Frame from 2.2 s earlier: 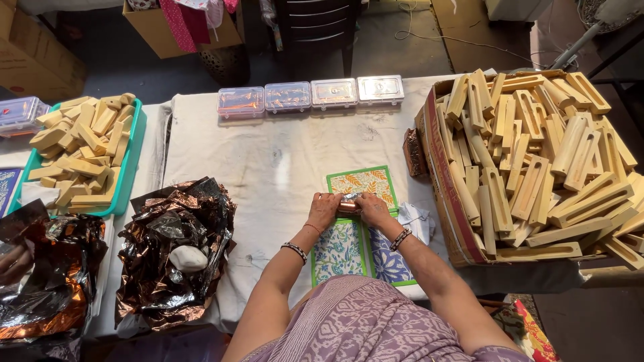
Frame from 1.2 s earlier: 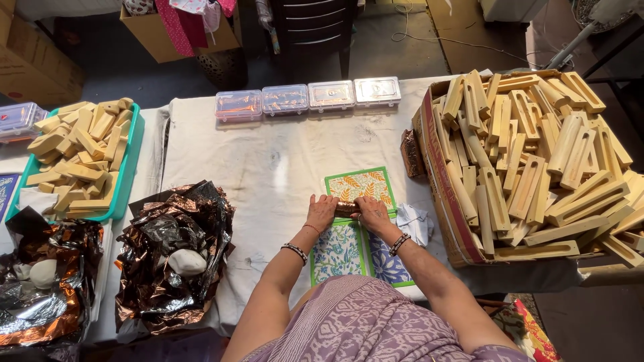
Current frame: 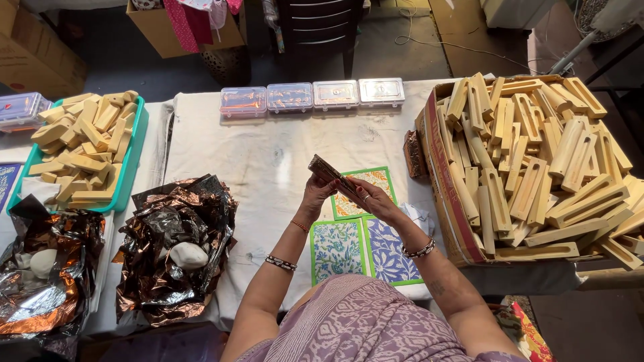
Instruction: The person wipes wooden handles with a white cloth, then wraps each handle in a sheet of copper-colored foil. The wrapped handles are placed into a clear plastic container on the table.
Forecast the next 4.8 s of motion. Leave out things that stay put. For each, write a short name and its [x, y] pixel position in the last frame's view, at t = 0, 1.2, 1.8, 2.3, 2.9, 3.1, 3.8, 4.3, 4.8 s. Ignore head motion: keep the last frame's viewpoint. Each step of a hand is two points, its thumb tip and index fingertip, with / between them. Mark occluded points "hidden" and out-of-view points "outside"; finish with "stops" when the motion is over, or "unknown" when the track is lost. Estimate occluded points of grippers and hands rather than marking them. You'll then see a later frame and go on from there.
copper foil-wrapped handle bundle: [340, 183] [347, 191] [351, 182] [336, 190] [351, 209] [359, 212] [364, 216] stops
left hand: [337, 181]/[334, 175] outside [330, 179]/[301, 146] [332, 188]/[333, 178] [295, 198]/[296, 196] [297, 276]/[293, 284] [223, 350]/[211, 339] [178, 357]/[178, 361] outside
right hand: [356, 192]/[346, 180] [354, 206]/[354, 190] [361, 197]/[355, 184] [352, 206]/[345, 191] [362, 222]/[358, 210] [368, 225]/[365, 218] stops

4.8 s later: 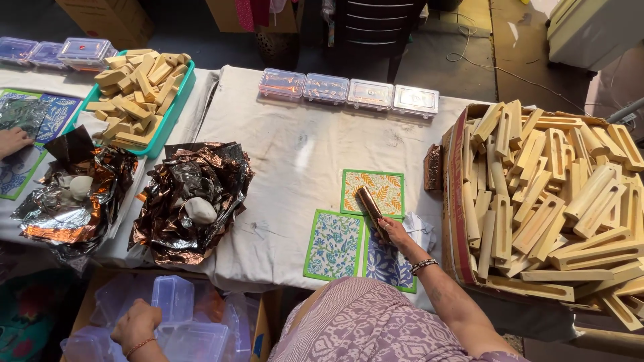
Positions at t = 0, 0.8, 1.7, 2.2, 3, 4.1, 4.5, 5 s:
copper foil-wrapped handle bundle: [373, 212] [379, 209] [375, 205] [378, 205] [407, 211] [370, 187] [363, 194] [365, 189]
clear plastic hinged container: [172, 300] [330, 202] [351, 210] [350, 219] [369, 202] [371, 172] [372, 182] [371, 178]
left hand: [151, 315]/[143, 313] [339, 224]/[333, 209] [341, 219]/[335, 206] [331, 198]/[335, 204] [356, 188]/[351, 180] [346, 142]/[353, 146] [355, 140]/[360, 148] [348, 145]/[356, 150]
right hand: [379, 220]/[374, 219] [384, 216]/[378, 216] [376, 214]/[371, 213] [380, 214]/[374, 215] [408, 218]/[400, 215] [392, 197]/[388, 182] [385, 197]/[378, 185] [386, 194]/[381, 183]

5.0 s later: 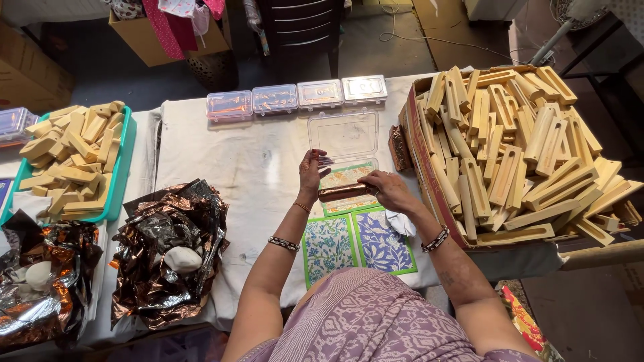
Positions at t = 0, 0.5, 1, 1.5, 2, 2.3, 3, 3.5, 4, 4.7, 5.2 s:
copper foil-wrapped handle bundle: [345, 191] [339, 226] [335, 226] [331, 230] [330, 227] [330, 228] [329, 228] [328, 228] [328, 232] [339, 235] [339, 235]
clear plastic hinged container: [347, 178] [336, 221] [333, 225] [330, 228] [331, 227] [331, 229] [332, 227] [331, 228] [330, 227] [339, 231] [339, 231]
left hand: [317, 153]/[324, 155] [310, 194]/[319, 197] [326, 231]/[319, 215] [326, 237]/[309, 215] [318, 232]/[314, 221] [323, 236]/[310, 214] [324, 236]/[311, 214] [324, 237]/[312, 214] [324, 237]/[313, 214] [303, 229]/[293, 221] [305, 233]/[294, 223]
right hand: [367, 190]/[358, 181] [358, 222]/[346, 215] [350, 224]/[340, 217] [346, 225]/[338, 219] [345, 223]/[337, 220] [349, 223]/[341, 220] [347, 223]/[339, 223] [347, 227]/[340, 224] [350, 230]/[341, 225] [396, 166]/[403, 157] [403, 162]/[405, 157]

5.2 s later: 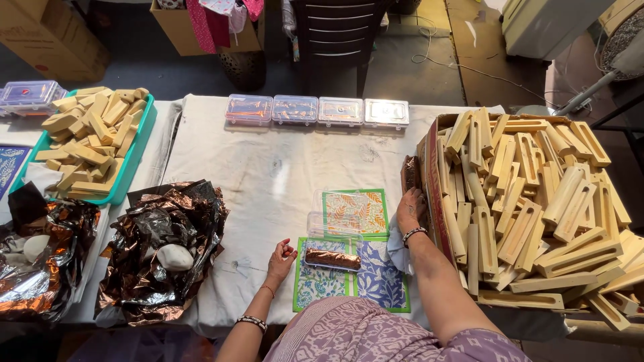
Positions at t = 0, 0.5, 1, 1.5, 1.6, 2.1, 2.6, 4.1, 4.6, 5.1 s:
copper foil-wrapped handle bundle: [411, 178] [410, 179] [408, 185] [358, 196] [350, 206] [349, 208] [346, 214] [336, 246] [332, 248] [332, 251]
left hand: [298, 251]/[289, 238] [297, 253]/[291, 240] [294, 253]/[291, 242] [325, 216]/[326, 201] [332, 208]/[336, 192] [330, 201]/[328, 191] [324, 208]/[324, 202] [322, 247]/[318, 238] [321, 262]/[316, 231] [315, 222]/[304, 206]
right hand: [411, 194]/[413, 190] [409, 197]/[412, 188] [406, 201]/[414, 188] [381, 219]/[377, 204] [379, 225]/[371, 210] [374, 229]/[369, 209] [375, 216]/[372, 207] [354, 245]/[353, 240] [356, 246]/[354, 245] [356, 252]/[355, 249]

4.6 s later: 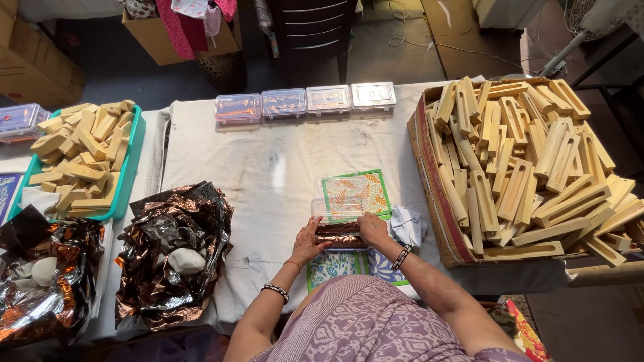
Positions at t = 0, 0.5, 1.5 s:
left hand: [331, 244]/[321, 215] [319, 208]/[306, 195] [322, 237]/[316, 227]

